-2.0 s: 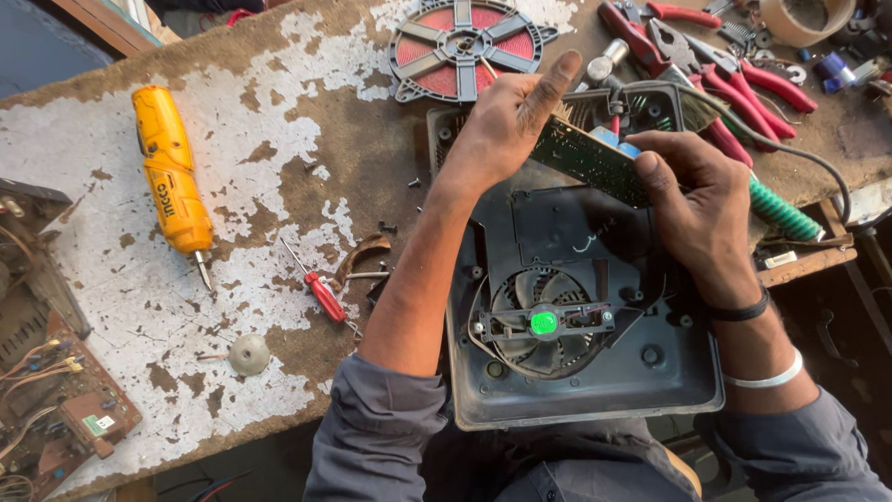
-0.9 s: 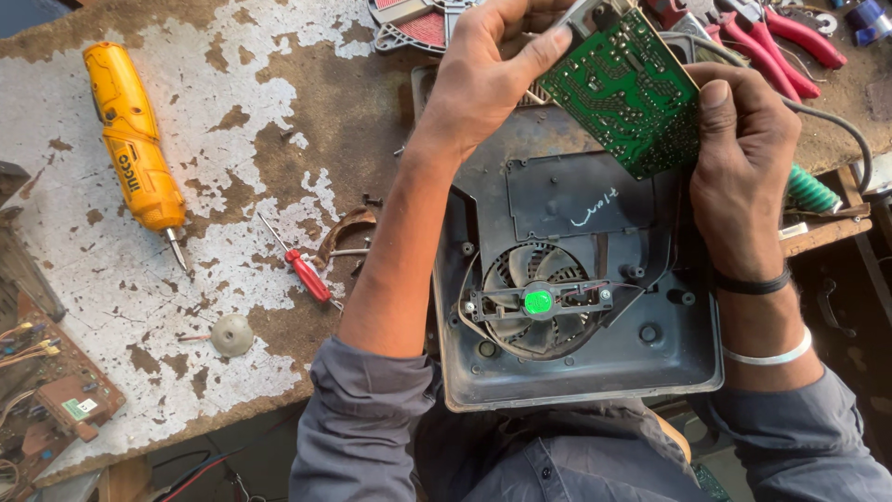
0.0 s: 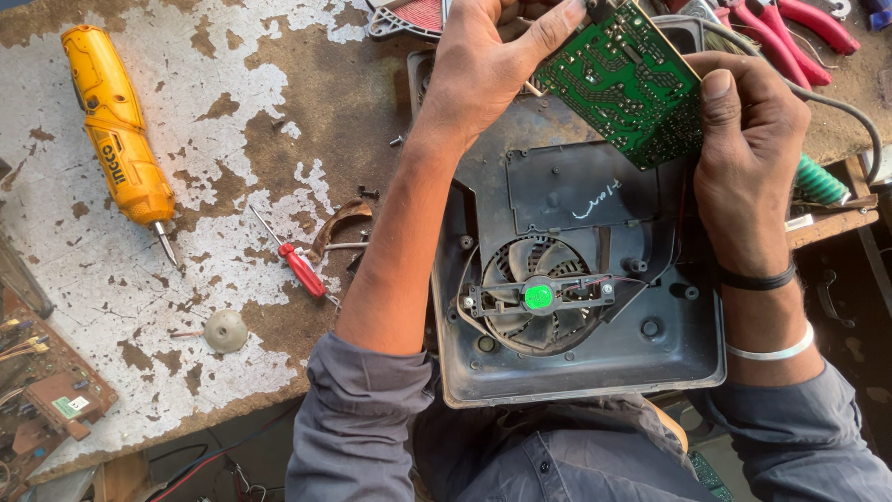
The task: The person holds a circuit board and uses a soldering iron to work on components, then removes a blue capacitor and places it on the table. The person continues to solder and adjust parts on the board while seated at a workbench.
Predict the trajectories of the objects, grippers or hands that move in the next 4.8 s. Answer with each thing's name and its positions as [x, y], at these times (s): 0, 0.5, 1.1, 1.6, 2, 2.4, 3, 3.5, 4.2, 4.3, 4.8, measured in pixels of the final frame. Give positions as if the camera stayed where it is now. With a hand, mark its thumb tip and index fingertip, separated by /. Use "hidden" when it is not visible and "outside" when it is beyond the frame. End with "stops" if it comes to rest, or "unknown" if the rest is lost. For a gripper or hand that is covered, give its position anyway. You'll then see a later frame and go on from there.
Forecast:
green circuit board: [623, 85] [625, 93] [625, 89] [623, 80] [627, 74] [630, 79] [615, 107] [607, 105] [605, 112] [607, 109] [628, 112]
left hand: [571, 19]/[571, 17] [604, 37]/[568, 39] [576, 21]/[563, 43] [578, 25]/outside [586, 17]/outside [588, 49]/[594, 14] [608, 22]/[587, 52] [600, 5]/[585, 55] [603, 30]/[589, 52] [600, 31]/[586, 53] [592, 32]/[596, 46]
right hand: [709, 70]/[685, 69] [696, 76]/[679, 72] [705, 69]/[682, 75] [705, 75]/[681, 75] [712, 66]/[689, 60] [702, 69]/[686, 58] [665, 105]/[667, 76] [638, 119]/[644, 85] [633, 125]/[641, 88] [642, 119]/[647, 84] outside

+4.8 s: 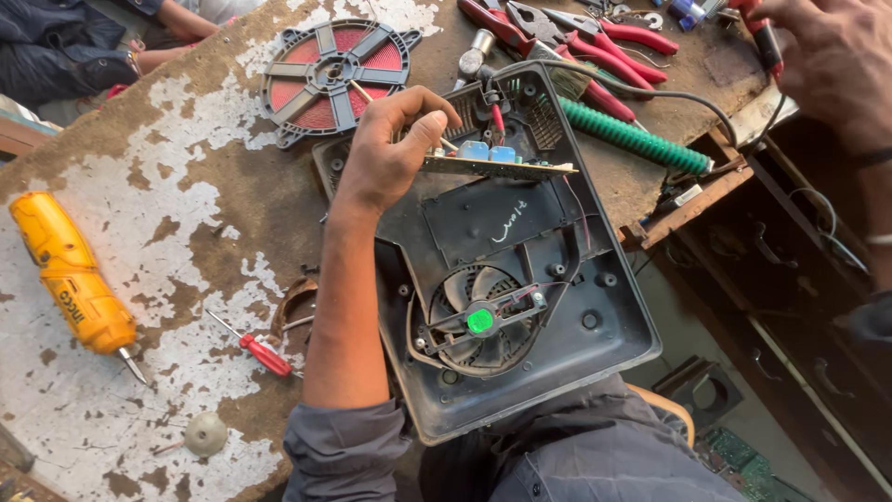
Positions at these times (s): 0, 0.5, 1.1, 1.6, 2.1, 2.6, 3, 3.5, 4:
red and black soldering iron: [753, 14] [763, 6] [883, 323] [880, 245] [876, 152] [881, 164] [848, 148] [870, 136] [877, 112]
right hand: [774, 42]/[745, 17] [774, 53]/[748, 33] [819, 170]/[811, 149] outside/[832, 163] outside/[835, 168] outside/[835, 181] [831, 174]/[835, 160] [831, 166]/[837, 148] [821, 117]/[837, 99]

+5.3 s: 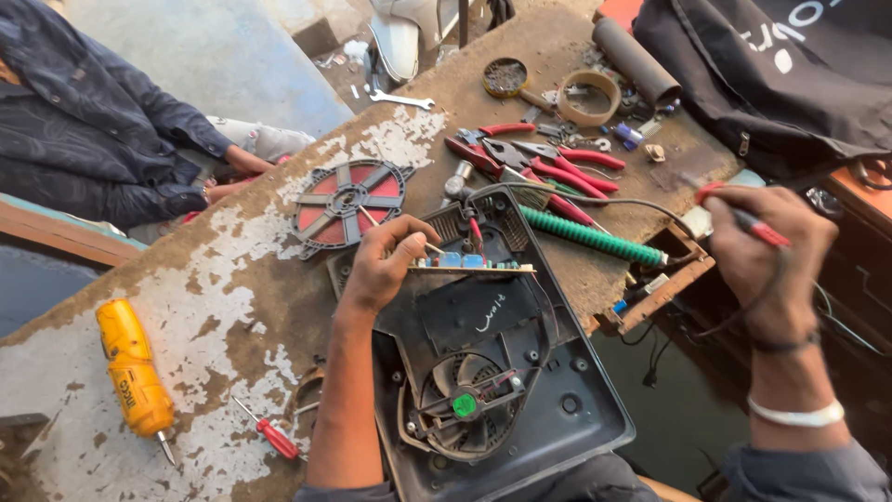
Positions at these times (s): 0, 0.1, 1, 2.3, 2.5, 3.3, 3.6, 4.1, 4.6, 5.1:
red and black soldering iron: [718, 198] [718, 189] [715, 182] [705, 204] [698, 213] [726, 219] [718, 237] [696, 225] [549, 301] [548, 292]
left hand: [423, 239]/[434, 244] [423, 239]/[434, 244] [425, 241]/[435, 245] [423, 247]/[433, 251] [422, 250]/[432, 252] [423, 240]/[434, 244] [422, 240]/[435, 245] [404, 210]/[427, 233] stops
right hand: [726, 199]/[726, 187] [723, 196]/[723, 184] [715, 201]/[718, 187] [708, 213]/[714, 202] [707, 218]/[717, 203] [762, 216]/[748, 241] [753, 222]/[738, 244] [727, 225]/[704, 233] [557, 318]/[564, 294] [556, 308]/[563, 289]

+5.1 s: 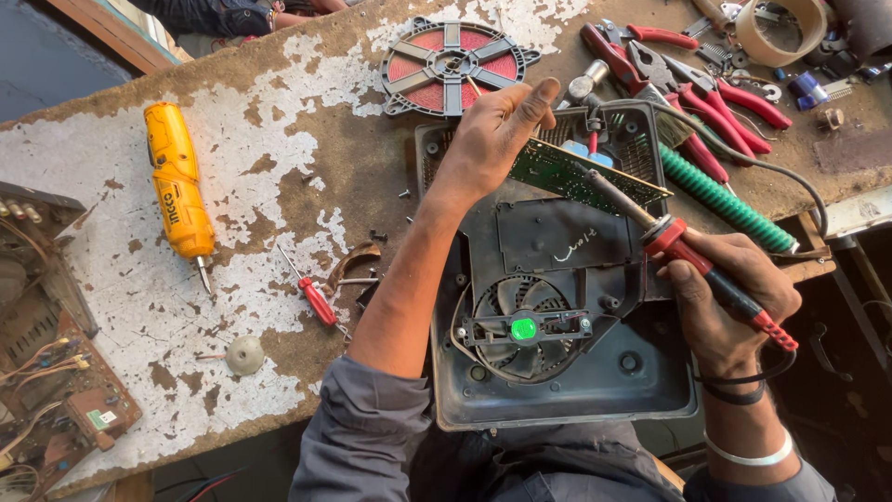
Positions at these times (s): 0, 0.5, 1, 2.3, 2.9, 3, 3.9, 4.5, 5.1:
green circuit board: [583, 177] [589, 180] [589, 179] [581, 193] [582, 196] stops
red and black soldering iron: [668, 237] [670, 238] [662, 241] [646, 248] [644, 251] [644, 251] [645, 252] [643, 254] [636, 260]
left hand: [544, 92]/[544, 133] [547, 93]/[547, 134] [545, 96]/[545, 137] [560, 163]/[537, 155] [567, 174]/[534, 175] [567, 174]/[532, 177] [571, 183]/[501, 193] [571, 176]/[507, 195] [571, 177]/[517, 189]
right hand: [673, 258]/[687, 239] [679, 257]/[687, 235] [662, 261]/[685, 239] [650, 271]/[669, 246] [644, 269]/[666, 243] [644, 269]/[666, 243] [650, 264]/[666, 245] [645, 270]/[667, 248] [633, 282]/[658, 258]

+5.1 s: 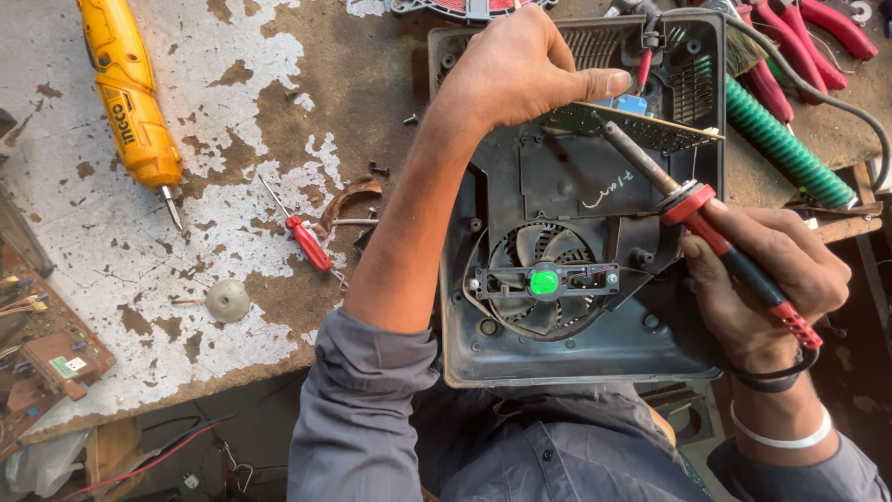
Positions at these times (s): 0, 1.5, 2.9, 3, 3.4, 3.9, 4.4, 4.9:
red and black soldering iron: [690, 205] [676, 203] [677, 206] [677, 206] [673, 208] [682, 216] stops
left hand: [622, 93]/[548, 105] [627, 88]/[560, 98] [620, 114]/[565, 108] [616, 119]/[568, 108] [612, 120]/[573, 106] [611, 90]/[570, 93] [610, 95]/[569, 101] [618, 99]/[568, 100]
right hand: [681, 230]/[718, 204] [670, 229]/[702, 204] [672, 228]/[704, 202] [674, 229]/[704, 203] [673, 233]/[700, 211] [671, 241]/[698, 217] stops

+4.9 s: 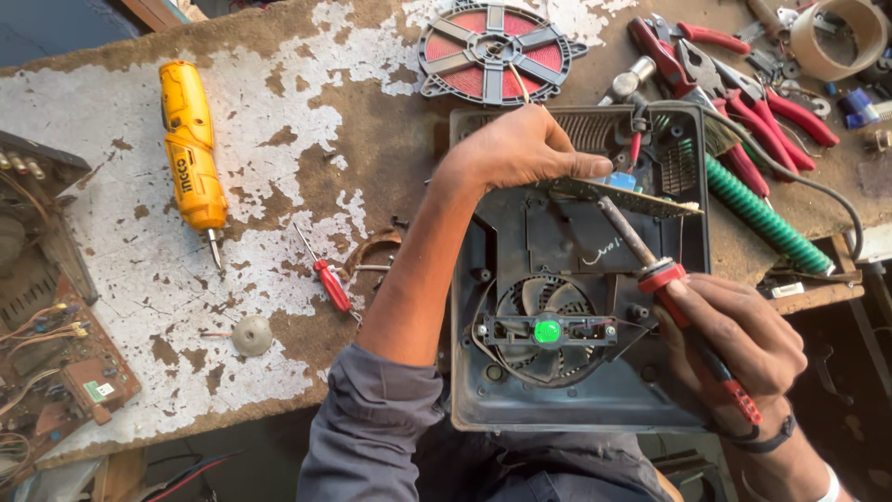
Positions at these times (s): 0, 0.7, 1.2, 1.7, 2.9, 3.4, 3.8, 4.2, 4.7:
red and black soldering iron: [663, 278] [694, 250] [688, 257] [683, 260] [678, 268] [673, 268] [669, 267] [662, 272] [656, 270]
left hand: [607, 175]/[565, 173] [605, 171]/[547, 176] [605, 172]/[557, 174] [606, 171]/[547, 178] [607, 186]/[558, 182] [605, 181]/[550, 190] [609, 169]/[549, 192] [610, 159]/[555, 180] [609, 160]/[569, 175]
right hand: [659, 292]/[672, 277] [707, 273]/[707, 249] [702, 276]/[709, 251] [684, 282]/[704, 259] [677, 289]/[699, 267] [673, 291]/[693, 271] [666, 290]/[686, 270] [658, 299]/[678, 276] [652, 291]/[670, 269]

